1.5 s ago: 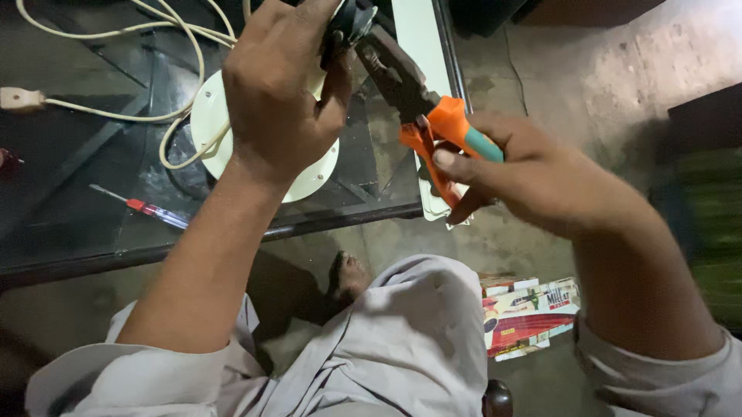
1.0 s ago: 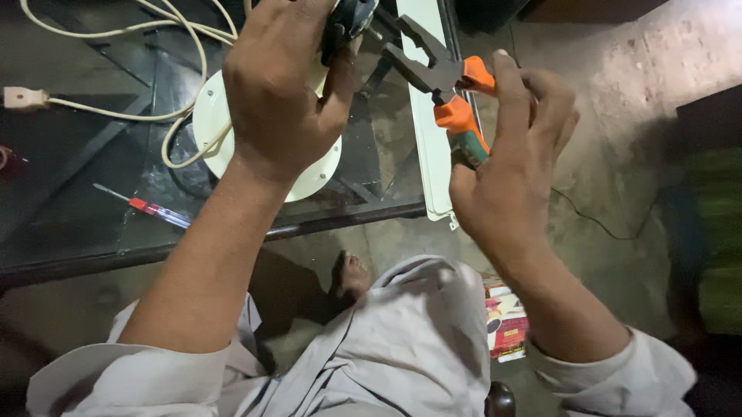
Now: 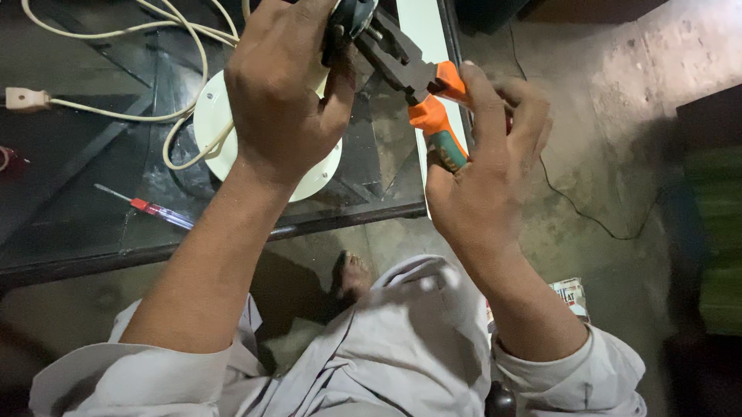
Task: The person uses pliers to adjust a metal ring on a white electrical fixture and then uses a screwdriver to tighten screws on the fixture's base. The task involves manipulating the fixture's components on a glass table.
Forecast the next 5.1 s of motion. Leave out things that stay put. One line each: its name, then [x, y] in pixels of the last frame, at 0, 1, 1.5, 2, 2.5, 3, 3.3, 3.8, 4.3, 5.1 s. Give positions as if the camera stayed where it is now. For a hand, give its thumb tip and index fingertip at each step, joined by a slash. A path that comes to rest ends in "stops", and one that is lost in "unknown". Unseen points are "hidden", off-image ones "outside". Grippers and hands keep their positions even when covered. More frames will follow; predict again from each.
orange and teal pliers: [430, 89] [422, 110] [443, 88] [432, 90] [436, 100] [448, 92] [435, 92] [431, 91] [434, 88] [428, 117]
left hand: [344, 43]/outside [335, 58]/outside [340, 48]/outside [348, 48]/outside [348, 49]/outside [343, 47]/outside [353, 37]/outside [352, 40]/outside [358, 37]/outside [340, 51]/outside
right hand: [452, 153]/[466, 83] [446, 181]/[426, 148] [471, 144]/[482, 66] [468, 147]/[469, 74] [450, 164]/[448, 92] [467, 147]/[489, 70] [452, 152]/[480, 75] [450, 155]/[482, 81] [468, 157]/[478, 76] [429, 174]/[436, 101]

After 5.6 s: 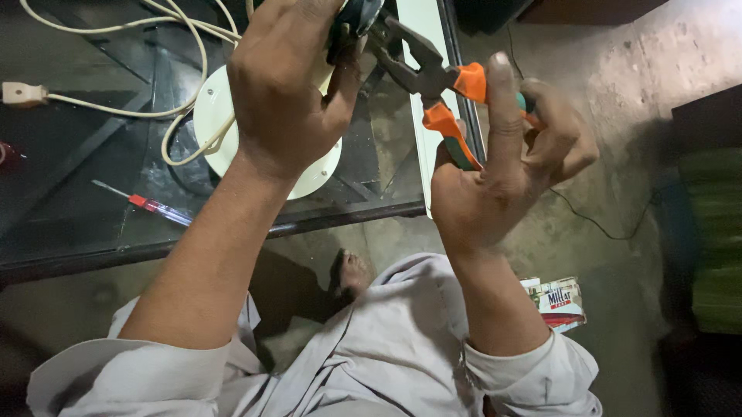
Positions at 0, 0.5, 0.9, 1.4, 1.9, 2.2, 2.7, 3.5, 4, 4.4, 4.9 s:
orange and teal pliers: [443, 89] [431, 85] [432, 84] [430, 88] [435, 112] [445, 97] [433, 85] [429, 82] [422, 110] [429, 118] [426, 123]
left hand: [360, 33]/outside [360, 33]/outside [350, 40]/outside [349, 36]/outside [341, 41]/outside [348, 36]/outside [349, 35]/outside [346, 37]/outside [341, 42]/outside [343, 38]/[342, 1] [349, 30]/outside
right hand: [472, 147]/[496, 72] [448, 104]/[489, 66] [448, 101]/[485, 67] [431, 141]/[459, 71] [426, 167]/[440, 95] [458, 137]/[495, 73] [427, 98]/[496, 64] [437, 132]/[473, 58] [405, 163]/[411, 99] [422, 179]/[405, 116] [435, 172]/[415, 144]

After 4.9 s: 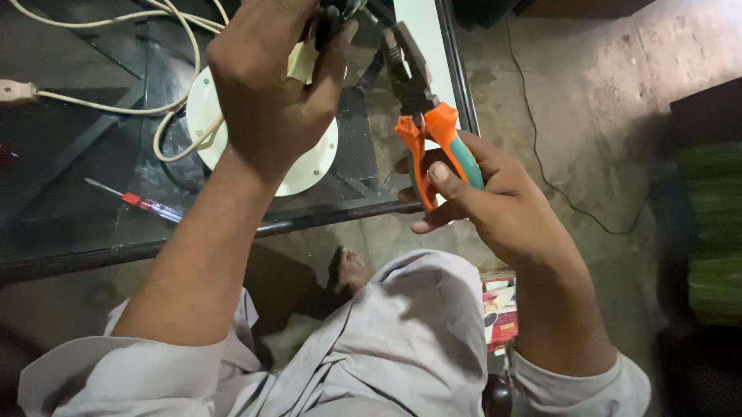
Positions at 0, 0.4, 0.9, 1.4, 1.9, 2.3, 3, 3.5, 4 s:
right hand: [432, 167]/[412, 139] [433, 164]/[416, 132] [432, 160]/[416, 120] [443, 161]/[427, 117] [428, 156]/[405, 121] [464, 129]/[401, 138] [435, 165]/[421, 123] [425, 153]/[418, 109] [446, 145]/[411, 129]

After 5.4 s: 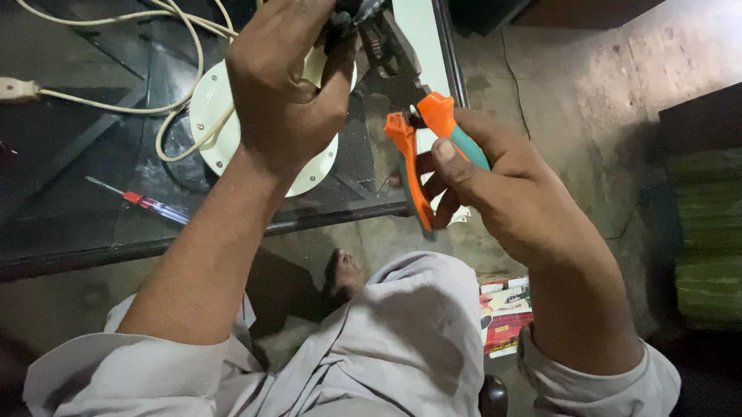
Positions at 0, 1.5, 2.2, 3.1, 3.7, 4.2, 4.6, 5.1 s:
orange and teal pliers: [415, 111] [364, 121] [361, 121] stops
white ceiling fan motor with downrod and cord: [289, 96] [278, 96] [269, 91] [263, 84] [255, 99] stops
red and purple screwdriver: [139, 199] [139, 199] [139, 199] [139, 199] [150, 202] [155, 203] [155, 178] [399, 133]
left hand: [345, 39]/outside [339, 12]/outside [321, 12]/outside [287, 50]/outside [188, 78]/[134, 32] [145, 188]/[115, 196] [150, 177]/[135, 169] [319, 189]/[279, 160]
right hand: [442, 147]/[413, 125] [357, 149]/[371, 108] [348, 151]/[361, 110] [339, 158]/[358, 112] [332, 144]/[342, 125] [290, 178]/[298, 172] [286, 216]/[289, 177] [435, 135]/[415, 134]

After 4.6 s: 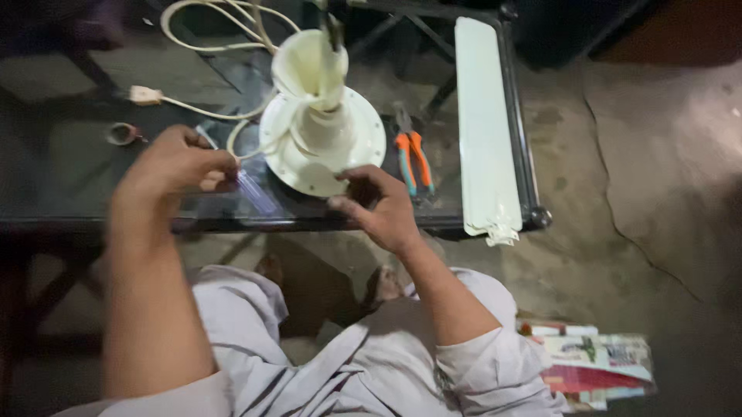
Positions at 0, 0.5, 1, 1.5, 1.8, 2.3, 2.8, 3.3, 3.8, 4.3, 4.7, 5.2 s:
white ceiling fan motor with downrod and cord: [321, 110] [321, 110] [325, 116] [331, 114] [333, 114] [333, 112] [339, 109] [331, 109] [337, 110] stops
red and purple screwdriver: [236, 171] [443, 147] [421, 147] [417, 147] [424, 145] [424, 142] [409, 144] [417, 148] [388, 167] [381, 169] [401, 160] [409, 158]
left hand: [233, 169]/[224, 162] [364, 191]/[334, 163] [332, 198]/[298, 130] [313, 191]/[301, 108] [315, 195]/[297, 127] [324, 156]/[286, 99] [365, 107]/[325, 37] [353, 108]/[321, 53] [333, 115]/[327, 63] [337, 110]/[327, 63] [351, 118]/[333, 71] [354, 106]/[329, 91]
right hand: [331, 209]/[340, 176] [477, 149]/[458, 148] [444, 139]/[431, 139] [426, 138]/[424, 141] [432, 135]/[433, 139] [430, 135]/[430, 134] [412, 142]/[414, 139] [407, 140]/[405, 144] [362, 162]/[372, 154] [358, 166]/[366, 158] [383, 150]/[384, 145] [429, 152]/[419, 148]

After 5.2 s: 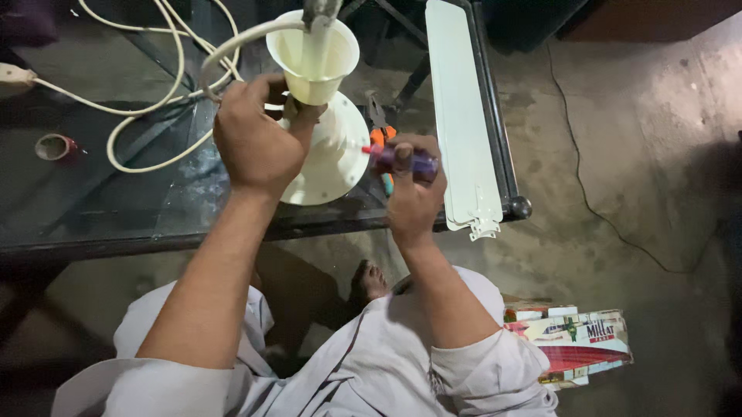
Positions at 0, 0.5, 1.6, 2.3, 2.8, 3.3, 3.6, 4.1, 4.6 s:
white ceiling fan motor with downrod and cord: [306, 105] [298, 89] [299, 92] [297, 91] [303, 94] [310, 100] stops
red and purple screwdriver: [385, 155] [368, 142] [357, 139] [354, 142] [358, 144] [361, 153] stops
left hand: [320, 102]/[291, 86] [308, 84]/[297, 71] [314, 82]/[302, 72] [310, 87]/[298, 75] [320, 87]/[310, 75] [326, 89]/[321, 74] [334, 85]/[325, 67] [324, 99]/[319, 81] [335, 92]/[325, 72]
right hand: [406, 150]/[395, 144] [383, 158]/[392, 143] [370, 158]/[380, 141] [370, 162]/[376, 168] [365, 168]/[375, 146] [360, 173]/[375, 154] [364, 161]/[361, 167] [355, 170]/[364, 143] [353, 173]/[362, 145]

